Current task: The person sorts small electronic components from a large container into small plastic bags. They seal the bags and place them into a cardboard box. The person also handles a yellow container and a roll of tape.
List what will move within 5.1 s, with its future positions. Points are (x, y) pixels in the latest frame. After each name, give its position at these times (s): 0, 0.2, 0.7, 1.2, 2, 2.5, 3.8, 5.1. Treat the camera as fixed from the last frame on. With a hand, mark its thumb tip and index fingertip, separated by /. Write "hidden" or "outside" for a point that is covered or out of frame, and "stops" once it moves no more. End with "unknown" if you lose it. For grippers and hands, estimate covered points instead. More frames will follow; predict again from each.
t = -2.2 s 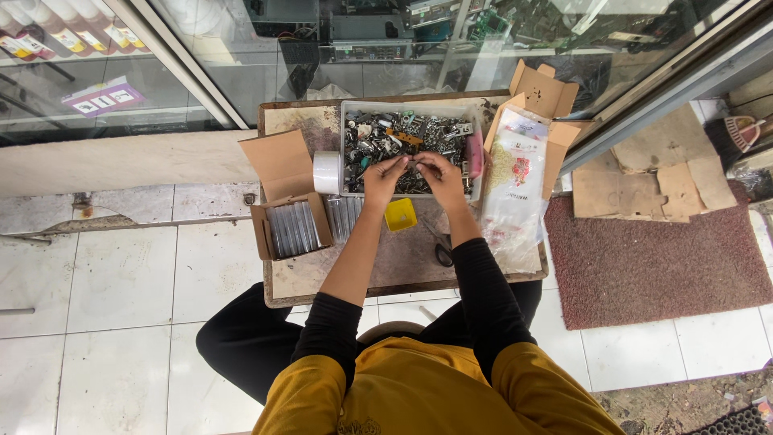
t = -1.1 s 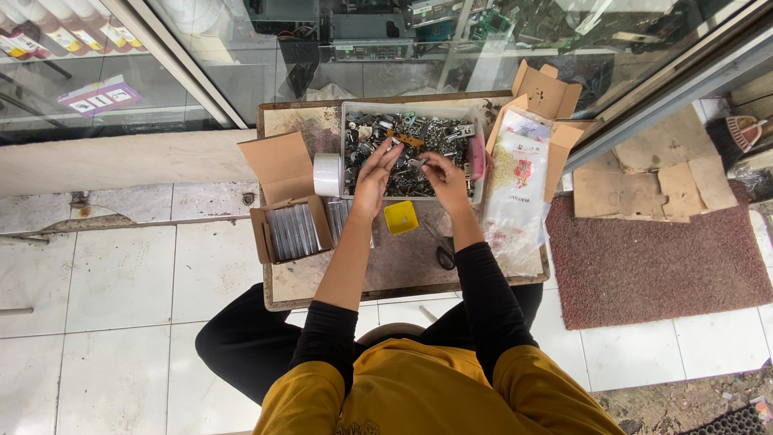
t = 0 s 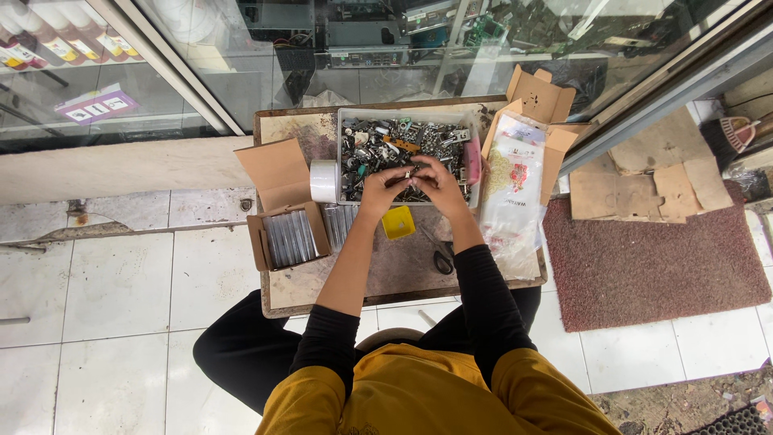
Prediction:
small flat silver metal plate: (412, 175) (413, 175) (411, 175) (411, 175) (448, 155) (442, 154) (437, 155) (432, 157)
left hand: (411, 179)/(412, 164) (411, 179)/(412, 167) (412, 176)/(410, 168) (411, 180)/(411, 177) (424, 194)/(420, 180) (401, 170)/(400, 148) (404, 195)/(397, 188) (387, 169)/(389, 163)
right hand: (412, 181)/(412, 156) (413, 180)/(414, 160) (416, 175)/(416, 170) (419, 172)/(421, 166) (460, 158)/(458, 153) (454, 156)/(451, 152) (451, 157)/(448, 152) (445, 160)/(442, 154)

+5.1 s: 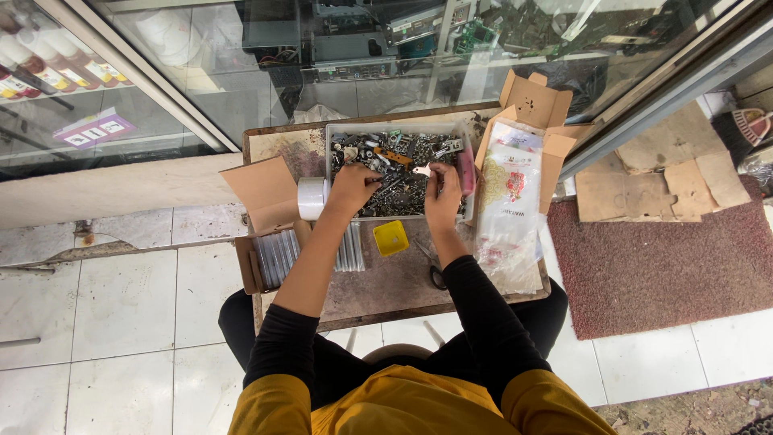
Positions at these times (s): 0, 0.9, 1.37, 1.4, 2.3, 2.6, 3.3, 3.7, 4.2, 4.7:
small flat silver metal plate: (422, 170) (422, 170) (422, 170) (422, 171) (421, 171) (420, 171) (420, 173) (420, 174) (414, 175) (394, 194)
left hand: (377, 184)/(379, 177) (402, 214)/(397, 202) (396, 196)/(393, 196) (390, 189)/(389, 189) (386, 200)/(380, 201) (388, 209)/(384, 203) (387, 201)/(387, 207) (385, 187)/(386, 189) (383, 198)/(384, 191) (376, 208)/(378, 208)
right hand: (435, 172)/(431, 167) (437, 172)/(432, 168) (436, 172)/(432, 168) (436, 172)/(432, 168) (436, 173)/(431, 169) (435, 173)/(430, 169) (436, 172)/(430, 169) (434, 172)/(429, 169) (425, 174)/(420, 166) (400, 197)/(393, 182)

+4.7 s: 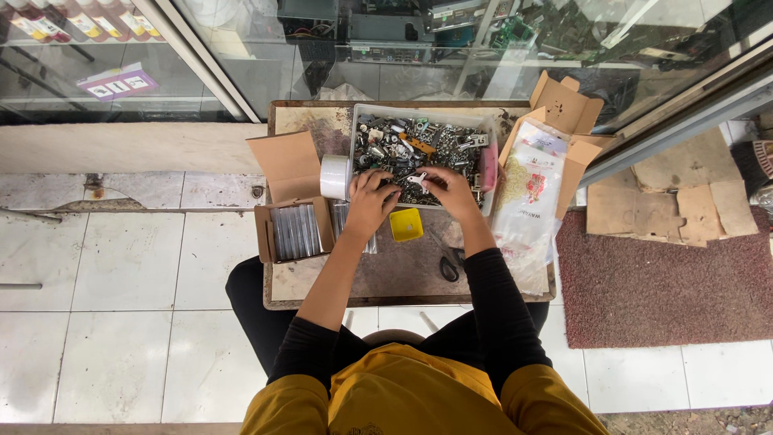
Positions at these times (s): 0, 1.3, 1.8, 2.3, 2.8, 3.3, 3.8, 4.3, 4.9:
small flat silver metal plate: (417, 180) (422, 181) (423, 176) (426, 171) (435, 166) hidden hidden hidden hidden
handful of small screws: hidden hidden hidden hidden hidden (391, 229) (378, 263) (381, 267) (382, 268)
left hand: (397, 192)/(398, 192) (396, 194)/(399, 195) (405, 185)/(407, 178) (425, 174)/(419, 170) (412, 175)/(407, 159) (376, 221)/(393, 200) (370, 257)/(387, 241) stops
right hand: (423, 183)/(418, 168) (428, 181)/(424, 174) (428, 174)/(425, 168) (431, 171)/(428, 163) (438, 169)/(437, 162) (413, 242)/(405, 234) (383, 265)/(381, 258) (385, 259)/(382, 253) (405, 248)/(400, 242)

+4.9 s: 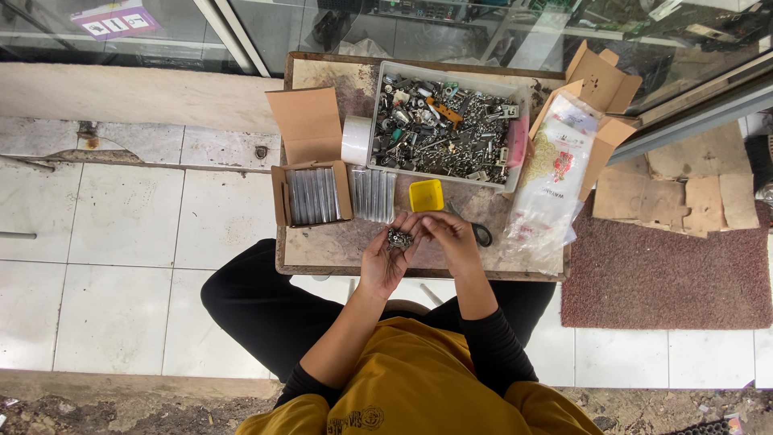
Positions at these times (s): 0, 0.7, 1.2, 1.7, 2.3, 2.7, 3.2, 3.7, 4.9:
small yellow plastic container: (426, 196) (426, 201) (424, 227) stops
handful of small screws: (400, 238) (381, 235) (386, 241) (392, 247) (387, 246) stops
left hand: (386, 230)/(405, 214) (363, 226)/(384, 209) (372, 232)/(391, 214) (384, 237)/(405, 223) (374, 236)/(394, 219) (366, 235)/(384, 218) (376, 236)/(395, 219) (378, 234)/(396, 218) (369, 235)/(388, 217)
right hand: (426, 219)/(421, 213) (429, 222)/(429, 215) (424, 241)/(420, 236) (404, 250)/(402, 244) (428, 231)/(425, 225) (433, 227)/(430, 220) (404, 251)/(404, 238) (401, 250)/(398, 243) (436, 223)/(416, 218)

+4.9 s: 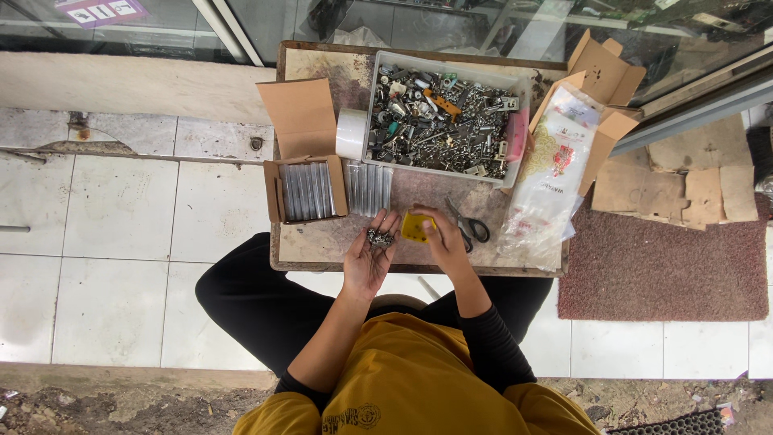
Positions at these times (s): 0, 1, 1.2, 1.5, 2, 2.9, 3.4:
right hand: (433, 218)/(413, 213) (403, 232)/(401, 224) (436, 216)/(422, 203) (451, 213)/(422, 201) (384, 247)/(386, 236) (449, 177)/(454, 161) (386, 245)/(384, 234)

